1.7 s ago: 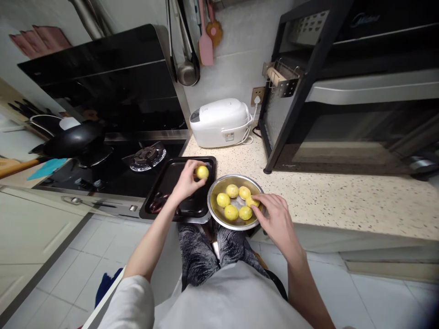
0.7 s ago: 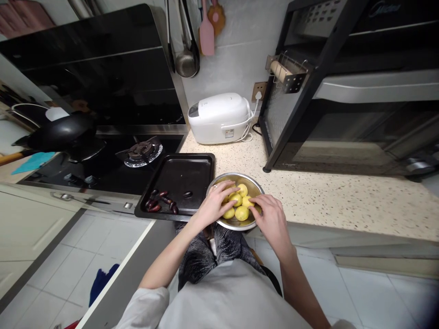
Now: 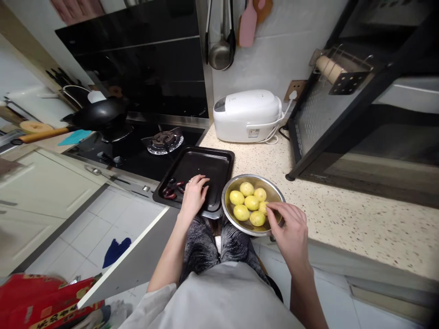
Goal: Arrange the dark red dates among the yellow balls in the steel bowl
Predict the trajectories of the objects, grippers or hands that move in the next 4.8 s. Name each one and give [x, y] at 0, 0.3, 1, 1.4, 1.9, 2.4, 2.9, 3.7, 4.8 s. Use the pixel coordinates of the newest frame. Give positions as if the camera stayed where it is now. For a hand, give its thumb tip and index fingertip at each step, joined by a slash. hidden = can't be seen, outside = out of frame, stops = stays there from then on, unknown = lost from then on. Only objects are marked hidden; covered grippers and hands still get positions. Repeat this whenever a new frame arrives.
handful of dark red dates: [174, 189] [174, 192] [175, 198] [176, 202] [178, 203] [181, 200] [180, 198] [179, 200] [185, 200]
left hand: [206, 185]/[210, 179] [191, 186]/[182, 176] [192, 191]/[183, 194] [181, 190]/[182, 191] [185, 196]/[185, 195] [186, 200]/[185, 195] [186, 199]/[186, 195] [185, 195]/[188, 192] [188, 191]/[188, 191]
right hand: [269, 209]/[267, 209] [264, 211]/[262, 210] [216, 219]/[210, 220] [181, 213]/[185, 195] [179, 210]/[182, 197] [188, 203]/[185, 197] [188, 204]/[188, 198] [188, 203]/[187, 198] [195, 200]/[192, 198]

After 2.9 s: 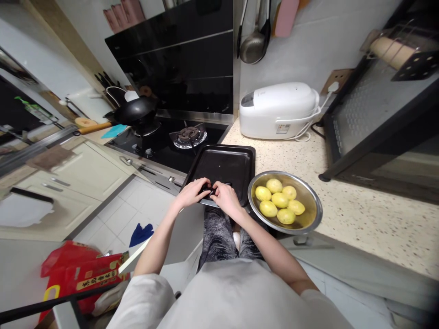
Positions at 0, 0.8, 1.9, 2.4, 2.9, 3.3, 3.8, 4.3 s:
handful of dark red dates: [210, 188] [209, 189] [216, 189] [217, 177] [244, 184] [258, 201] [267, 209] [271, 213]
left hand: [211, 191]/[211, 187] [211, 188]/[213, 184] [213, 184]/[213, 184] [219, 178]/[218, 177] [245, 187]/[247, 186] [259, 205]/[261, 203] [267, 214]/[269, 209] [270, 218]/[273, 210]
right hand: [212, 196]/[212, 191] [212, 196]/[212, 190] [222, 192]/[220, 190] [293, 191]/[295, 186] [291, 189]/[290, 185] [298, 192]/[299, 188] [298, 192]/[298, 187] [298, 193]/[295, 190]

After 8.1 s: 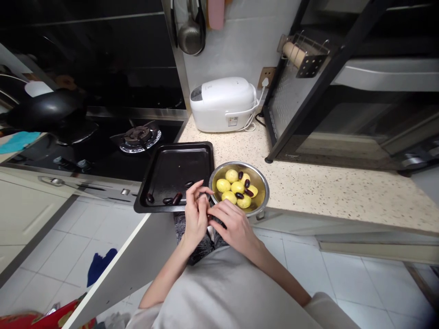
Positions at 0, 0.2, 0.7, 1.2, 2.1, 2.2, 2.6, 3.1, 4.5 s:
handful of dark red dates: [215, 219] [217, 215] [237, 185] [241, 186] stops
dark red date: [189, 185] [189, 185] [189, 185] [189, 185] [190, 181] [196, 179] [227, 188] [226, 189] hidden
dark red date: [168, 200] [168, 200] [168, 200] [168, 200] [168, 200] [168, 200] [168, 200] [168, 200] [234, 190]
left hand: [204, 196]/[203, 183] [206, 195]/[207, 184] [227, 186]/[228, 186] [222, 182]/[226, 181] [191, 183]/[194, 179] [198, 182]/[200, 177] [227, 191]/[232, 186] [205, 191]/[209, 183] [234, 194]/[241, 186]
right hand: [209, 218]/[205, 218] [213, 212]/[210, 211] [243, 193]/[239, 183] [249, 194]/[243, 190] [247, 176]/[241, 175] [246, 179]/[242, 179] [250, 180]/[247, 182] [248, 184]/[246, 186] [256, 189]/[253, 191]

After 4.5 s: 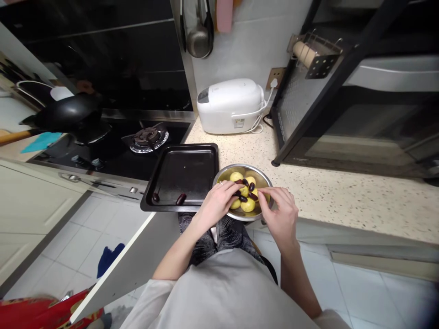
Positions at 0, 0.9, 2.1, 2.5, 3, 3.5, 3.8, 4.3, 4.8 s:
dark red date: [237, 193] [228, 192] hidden hidden hidden hidden hidden hidden hidden
dark red date: [181, 199] [181, 199] [218, 185] [240, 182] [238, 183] [238, 183] hidden hidden hidden
dark red date: [156, 196] [160, 196] [159, 195] [160, 194] [176, 186] [227, 204] hidden hidden hidden
left hand: [238, 197]/[245, 189] [162, 191]/[159, 187] [155, 198]/[162, 192] [156, 197]/[163, 191] [182, 188]/[184, 182] [232, 213]/[232, 197] [228, 208]/[230, 195] stops
right hand: [260, 193]/[258, 194] [219, 208]/[212, 210] [223, 188]/[216, 184] [248, 187]/[242, 182] [248, 187]/[242, 185] [236, 213]/[228, 210] [253, 197]/[248, 193] [253, 193]/[252, 189] [261, 192]/[259, 191]

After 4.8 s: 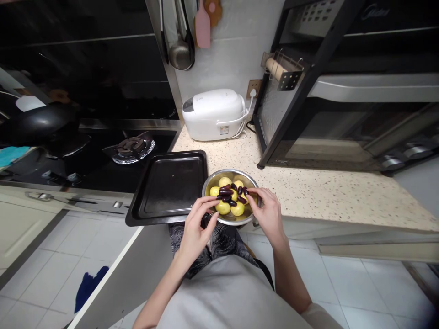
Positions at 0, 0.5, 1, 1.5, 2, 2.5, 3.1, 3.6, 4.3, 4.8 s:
handful of dark red dates: [231, 194] [231, 194] [231, 194] [231, 194] [231, 194] [240, 196] [241, 196] [237, 197] [225, 186] [160, 192]
left hand: [217, 213]/[221, 204] [216, 214]/[221, 204] [218, 214]/[223, 205] [216, 212]/[221, 204] [234, 211]/[235, 184] [241, 213]/[243, 186] [243, 210]/[243, 188] [238, 202]/[240, 196] [233, 185]/[233, 184] [167, 189]/[165, 189]
right hand: [249, 195]/[247, 194] [246, 194]/[242, 190] [243, 195]/[239, 191] [255, 194]/[251, 194] [255, 195]/[250, 196] [244, 201]/[238, 188] [243, 201]/[235, 190] [238, 200]/[235, 198] [241, 196]/[240, 191] [234, 204]/[230, 202]

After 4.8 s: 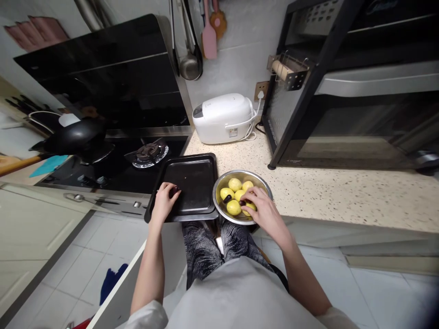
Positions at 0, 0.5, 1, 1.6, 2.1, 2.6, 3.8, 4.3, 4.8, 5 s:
steel bowl: [242, 196] [242, 196] [242, 196] [242, 196] [242, 196] [244, 196] [192, 159] [189, 164] [197, 148] [221, 149]
pile of yellow balls: [237, 196] [237, 196] [237, 196] [237, 196] [237, 196] [241, 197] hidden hidden [197, 173] [196, 172]
handful of dark red dates: [174, 192] [167, 198] [166, 203] [168, 206] [155, 206] stops
left hand: [180, 191]/[178, 190] [172, 198]/[172, 196] [174, 202]/[172, 193] [170, 201]/[173, 190] [184, 200]/[185, 190] [191, 193]/[189, 183] unknown
right hand: [244, 205]/[240, 203] [229, 198]/[225, 196] [212, 197]/[209, 196] [174, 212]/[172, 204] [223, 196]/[218, 187] [258, 199]/[259, 200] [189, 165]/[186, 152] [189, 172]/[176, 160] [209, 150]/[204, 135] [239, 151]/[237, 144]

